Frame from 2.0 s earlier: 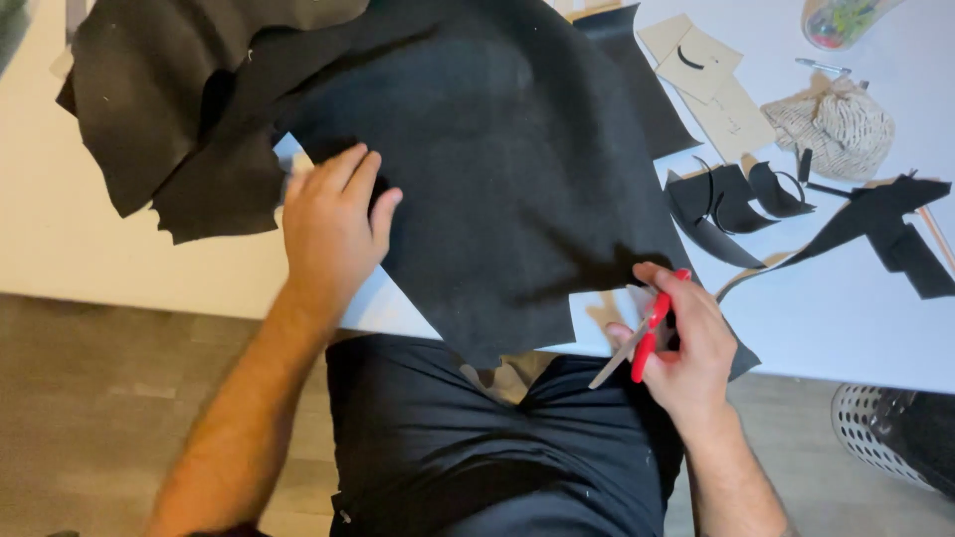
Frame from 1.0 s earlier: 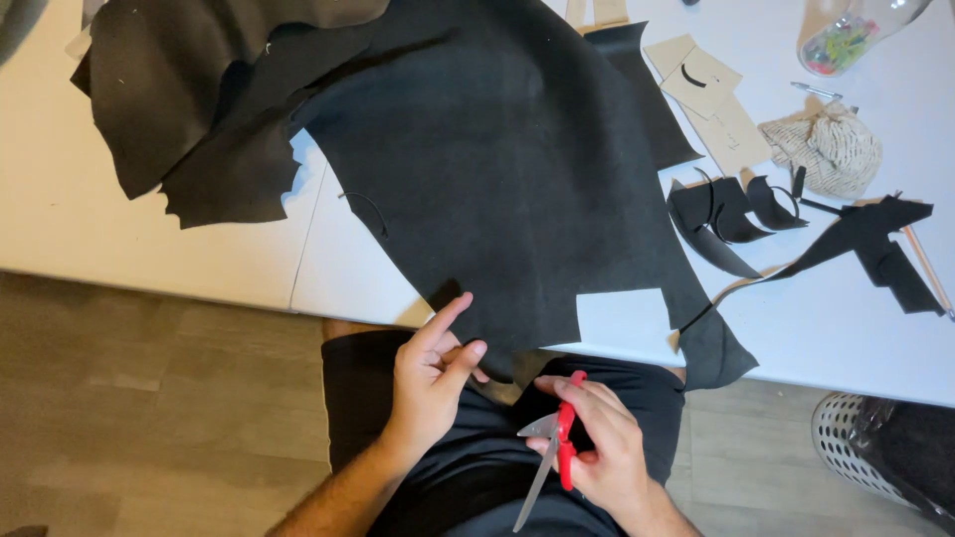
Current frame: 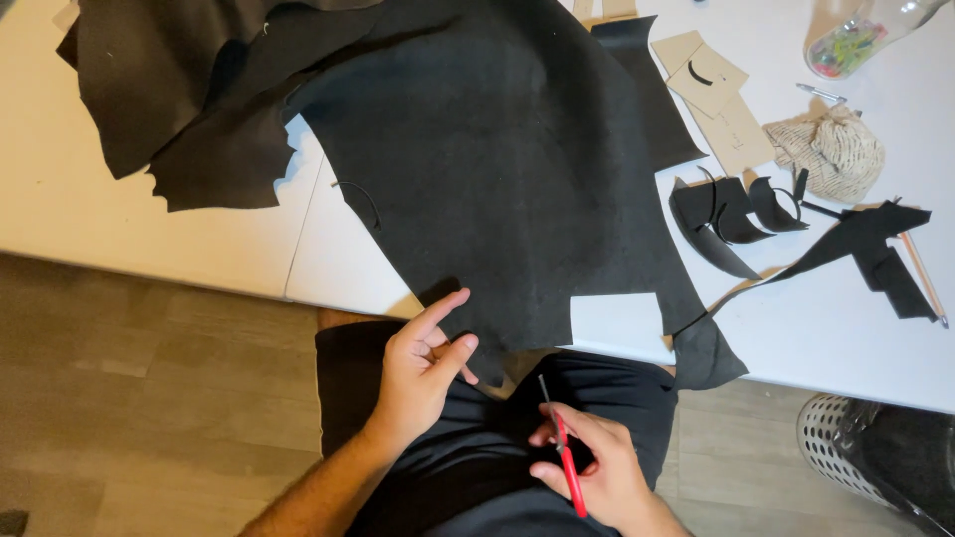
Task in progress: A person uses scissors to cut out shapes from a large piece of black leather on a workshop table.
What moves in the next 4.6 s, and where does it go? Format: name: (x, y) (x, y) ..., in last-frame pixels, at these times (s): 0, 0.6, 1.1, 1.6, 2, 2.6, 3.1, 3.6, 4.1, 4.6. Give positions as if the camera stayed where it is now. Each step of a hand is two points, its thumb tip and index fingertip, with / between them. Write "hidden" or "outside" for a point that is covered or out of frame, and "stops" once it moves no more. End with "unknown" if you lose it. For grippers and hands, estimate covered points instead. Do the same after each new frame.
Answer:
red-handled scissors: (563, 445) (573, 446) (580, 454) (589, 450) (578, 446) (561, 415) (557, 420) (556, 428) (547, 434) (544, 438)
large black leather sheet: (472, 161) (467, 160) (470, 159) (475, 165) (476, 170) (471, 200) (464, 214) (461, 220) (459, 235) (459, 255)
left hand: (472, 338)/(466, 291) (436, 333)/(442, 292) (460, 350)/(447, 311) (470, 357)/(449, 334) (496, 349)/(485, 306) (481, 392)/(472, 355) (475, 390)/(468, 355) (471, 390)/(462, 355) (480, 384)/(454, 331) (479, 400)/(443, 341)
right hand: (529, 472)/(541, 411) (556, 485)/(546, 445) (559, 491)/(555, 452) (568, 484)/(562, 454) (573, 487)/(563, 466) (556, 463)/(556, 446) (556, 461)/(554, 446) (556, 461)/(560, 461) (546, 470)/(550, 467) (545, 482)/(535, 464)

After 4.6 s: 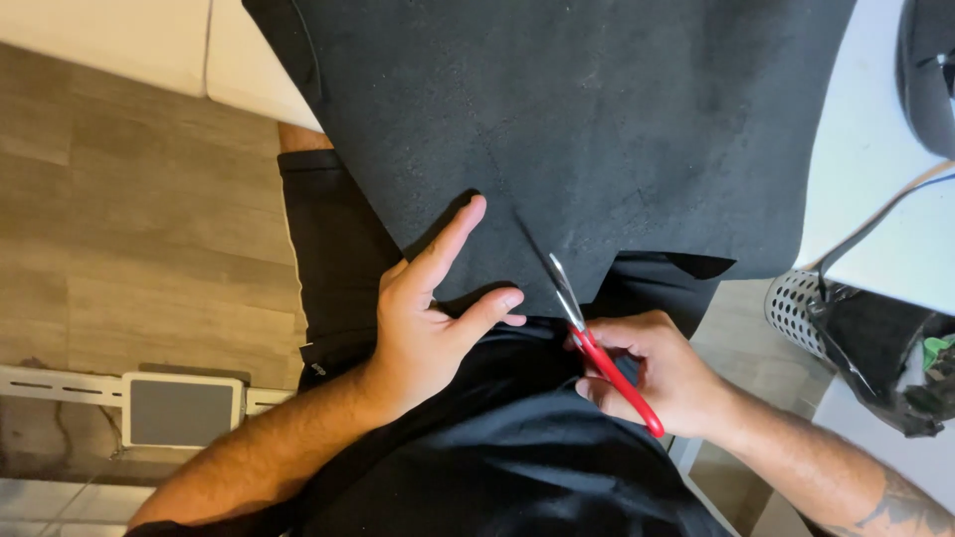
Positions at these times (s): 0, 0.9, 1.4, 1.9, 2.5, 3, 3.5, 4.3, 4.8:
red-handled scissors: (583, 334) (578, 326) (577, 325) (585, 328) (578, 316) stops
large black leather sheet: (522, 60) (523, 80) (524, 81) (523, 85) (520, 92) (519, 100) (524, 92) stops
left hand: (519, 295)/(479, 207) (517, 294)/(468, 202) (505, 283)/(449, 195) (505, 282)/(434, 184) (506, 286)/(438, 189) (507, 288)/(437, 190) (505, 286)/(410, 182) (503, 285)/(390, 180) (507, 288)/(446, 195)
right hand: (578, 384)/(569, 362) (570, 366)/(578, 363) (567, 368)/(575, 367) (578, 380)/(566, 361) (560, 357)/(582, 359) (564, 357)/(585, 361) (561, 356)/(572, 357) stops

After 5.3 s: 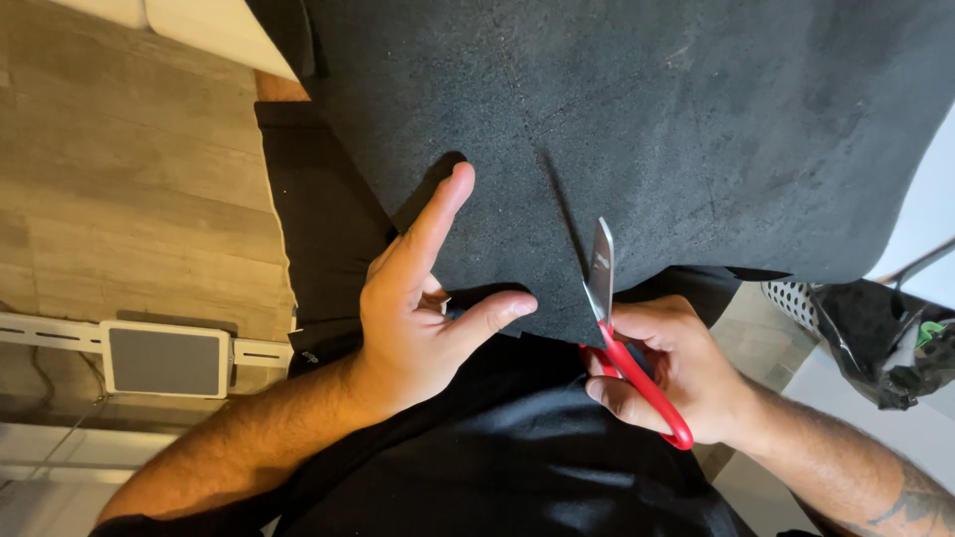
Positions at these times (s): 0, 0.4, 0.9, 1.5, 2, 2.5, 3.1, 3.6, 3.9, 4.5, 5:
red-handled scissors: (609, 330) (606, 325) (605, 326) (604, 327) (604, 333) (599, 314) (595, 319) (595, 307) (594, 301) (595, 298) (616, 316)
large black leather sheet: (582, 69) (578, 77) (573, 85) (573, 89) (573, 86) (569, 85) (575, 80) (576, 79) (571, 80) (569, 78) (583, 81)
left hand: (532, 297)/(458, 180) (531, 301)/(454, 181) (533, 306)/(452, 180) (533, 306)/(441, 173) (530, 311)/(433, 174) (530, 313)/(431, 177) (530, 314)/(434, 177) (530, 325)/(435, 188) (532, 325)/(461, 201) (537, 330)/(474, 205) (476, 283)/(386, 239)
right hand: (584, 388)/(605, 378) (579, 381)/(607, 375) (580, 369)/(608, 369) (587, 366)/(603, 371) (583, 379)/(605, 380) (574, 361)/(600, 356) (577, 369)/(593, 368) (575, 367)/(606, 362) (568, 361)/(612, 360) (568, 354)/(610, 352) (583, 361)/(606, 357)

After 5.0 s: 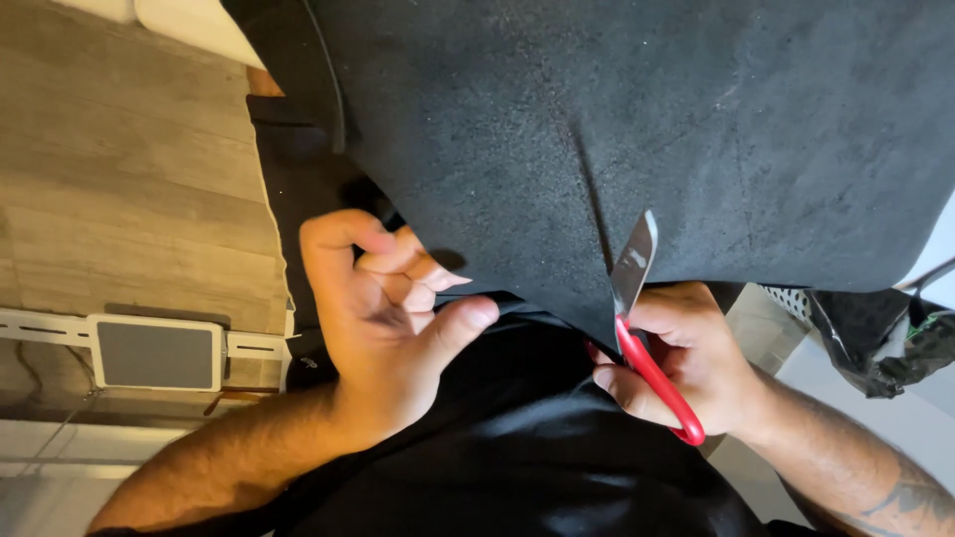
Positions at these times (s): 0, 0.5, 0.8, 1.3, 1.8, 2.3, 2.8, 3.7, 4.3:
red-handled scissors: (627, 328) (627, 332) (625, 322) (623, 319) (616, 323) (611, 336) (607, 326) (605, 326) (599, 326)
large black leather sheet: (603, 87) (614, 92) (612, 95) (610, 98) (606, 99) (593, 110) (587, 113) stops
left hand: (484, 299)/(390, 253) (551, 258)/(519, 233) (549, 263)/(522, 211) (548, 264)/(523, 212) (542, 270)/(517, 225) (534, 292)/(512, 244) (534, 292)/(515, 243) (531, 292)/(513, 247) (527, 290)/(508, 241)
right hand: (593, 375)/(616, 369) (597, 386)/(625, 379) (593, 376)/(632, 368) (595, 361)/(635, 365) (590, 370)/(625, 371) (591, 383)/(640, 375) (582, 383)/(623, 372) (577, 369)/(617, 369) (579, 361)/(610, 371)

